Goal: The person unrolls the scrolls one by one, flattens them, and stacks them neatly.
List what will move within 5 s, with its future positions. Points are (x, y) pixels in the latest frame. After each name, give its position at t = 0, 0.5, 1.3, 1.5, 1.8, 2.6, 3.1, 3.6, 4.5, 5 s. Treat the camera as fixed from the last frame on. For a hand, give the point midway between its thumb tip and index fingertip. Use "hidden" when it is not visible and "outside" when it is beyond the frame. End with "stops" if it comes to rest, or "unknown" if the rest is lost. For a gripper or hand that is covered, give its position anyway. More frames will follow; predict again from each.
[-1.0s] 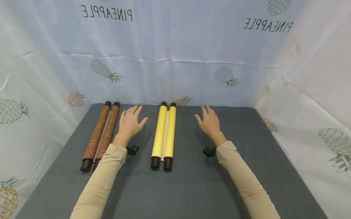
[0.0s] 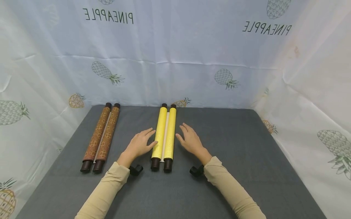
left hand: (155, 138) (159, 144) (159, 147) (159, 147) (159, 147) (159, 150) (158, 151) (156, 150) (149, 150) (149, 151)
right hand: (178, 131) (168, 141) (167, 145) (168, 145) (169, 146) (169, 150) (171, 150) (171, 152) (174, 150) (176, 150)

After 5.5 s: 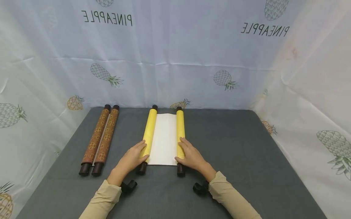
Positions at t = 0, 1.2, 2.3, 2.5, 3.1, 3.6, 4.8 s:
left hand: (145, 152) (142, 151) (141, 151) (141, 151) (139, 150) (139, 150) (133, 150)
right hand: (177, 152) (182, 151) (184, 152) (185, 152) (187, 151) (187, 152) (191, 150)

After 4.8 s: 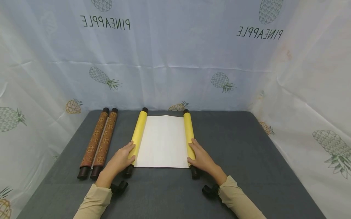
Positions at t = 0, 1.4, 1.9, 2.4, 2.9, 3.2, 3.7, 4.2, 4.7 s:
left hand: (132, 152) (132, 153) (129, 152) (127, 152) stops
right hand: (189, 152) (191, 152) (195, 151) (196, 151) (198, 151) (198, 152) (197, 152) (198, 153) (200, 152)

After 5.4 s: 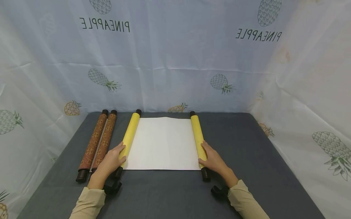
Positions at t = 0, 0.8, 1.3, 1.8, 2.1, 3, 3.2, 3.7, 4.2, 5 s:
right hand: (201, 153) (202, 154) (202, 153) (204, 152) (206, 151) (209, 150) (209, 151) (208, 152) (211, 151) (213, 151)

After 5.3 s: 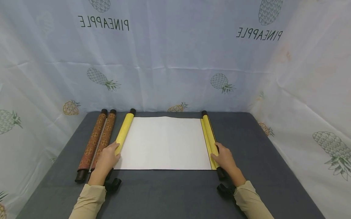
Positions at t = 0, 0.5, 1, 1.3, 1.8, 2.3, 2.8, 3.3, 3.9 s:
yellow scroll with dark ends: (166, 142) (167, 142) (168, 142) (168, 142) (168, 141) (175, 142) (178, 142) (179, 142) (182, 142)
left hand: (116, 151) (116, 152) (114, 152) (114, 152) (115, 152) (122, 153) (126, 152) stops
right hand: (215, 151) (217, 150) (219, 151) (220, 152) (221, 149) (229, 150) (233, 150) (236, 150) (241, 150)

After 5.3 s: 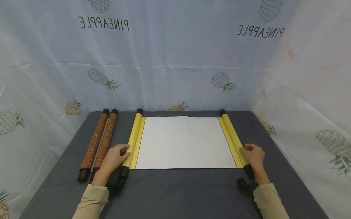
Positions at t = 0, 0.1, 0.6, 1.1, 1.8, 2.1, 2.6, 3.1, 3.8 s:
left hand: (127, 152) (126, 152) (112, 147) (94, 150) (86, 150) (86, 150) (87, 152) (87, 156) (97, 154)
right hand: (245, 148) (245, 147) (223, 145) (192, 153) (143, 160) (117, 162) (101, 166) (98, 165) (106, 155)

